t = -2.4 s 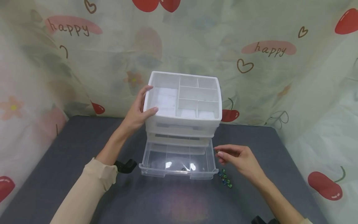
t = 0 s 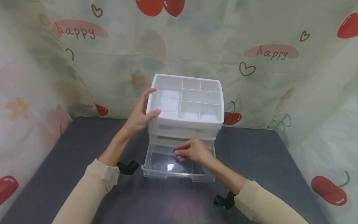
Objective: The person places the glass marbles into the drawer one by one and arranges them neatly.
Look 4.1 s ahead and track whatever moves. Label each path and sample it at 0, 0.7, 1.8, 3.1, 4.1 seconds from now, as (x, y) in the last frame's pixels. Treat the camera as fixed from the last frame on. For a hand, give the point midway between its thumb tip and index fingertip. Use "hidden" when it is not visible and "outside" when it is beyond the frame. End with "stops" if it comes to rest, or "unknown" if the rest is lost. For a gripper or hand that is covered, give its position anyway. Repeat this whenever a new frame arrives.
green glass marble: (175, 151) (174, 156) hidden (185, 172) (185, 172)
right hand: (175, 151) (174, 154) (179, 150) (212, 152) (226, 167)

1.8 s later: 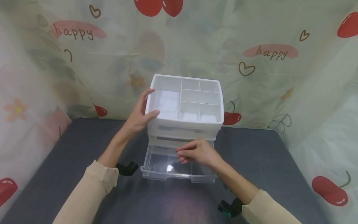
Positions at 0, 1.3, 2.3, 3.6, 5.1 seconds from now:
green glass marble: (232, 190) (232, 190) (232, 190) (233, 191) (234, 177)
right hand: (178, 151) (212, 153) (226, 168) (231, 185) (231, 172)

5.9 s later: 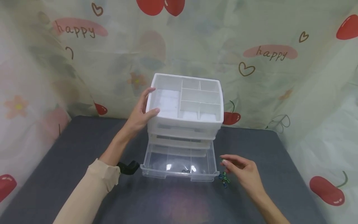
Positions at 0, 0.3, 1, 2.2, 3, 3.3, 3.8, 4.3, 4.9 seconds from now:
green glass marble: (222, 163) (216, 156) (201, 149) (179, 144) (176, 152) (175, 155) (183, 169) stops
right hand: (221, 157) (216, 153) (201, 147) (179, 145) (176, 153) (176, 154) (177, 152) (179, 148) (191, 145)

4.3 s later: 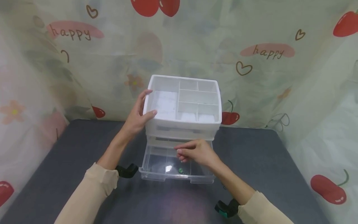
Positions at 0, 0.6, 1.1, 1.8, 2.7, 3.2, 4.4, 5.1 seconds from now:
green glass marble: (229, 182) (229, 182) (229, 182) (229, 182) (229, 182) (229, 182) (230, 180) (229, 165)
right hand: (177, 149) (190, 146) (206, 149) (222, 157) (229, 170) (229, 176) (227, 175) (227, 163)

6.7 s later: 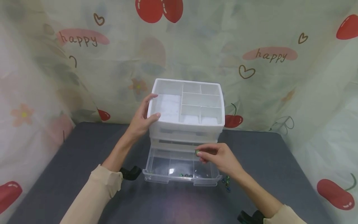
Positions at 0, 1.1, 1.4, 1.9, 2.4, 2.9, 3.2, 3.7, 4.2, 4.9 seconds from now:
green glass marble: (197, 151) (177, 154) (176, 159) (177, 165) (177, 175) stops
right hand: (196, 151) (177, 154) (177, 157) (177, 161) (177, 161) (178, 156) (183, 154) (197, 152) (210, 152) (221, 157)

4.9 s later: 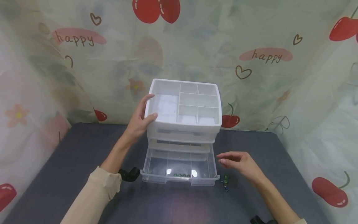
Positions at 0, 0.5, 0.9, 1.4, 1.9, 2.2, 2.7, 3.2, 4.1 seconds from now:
green glass marble: (225, 177) (225, 177) (225, 177) (225, 177) (225, 176) (224, 177) (225, 174) (225, 167) (221, 161)
right hand: (218, 156) (222, 163) (224, 168) (224, 171) (223, 173) (222, 173) (224, 170) (224, 164) (220, 157)

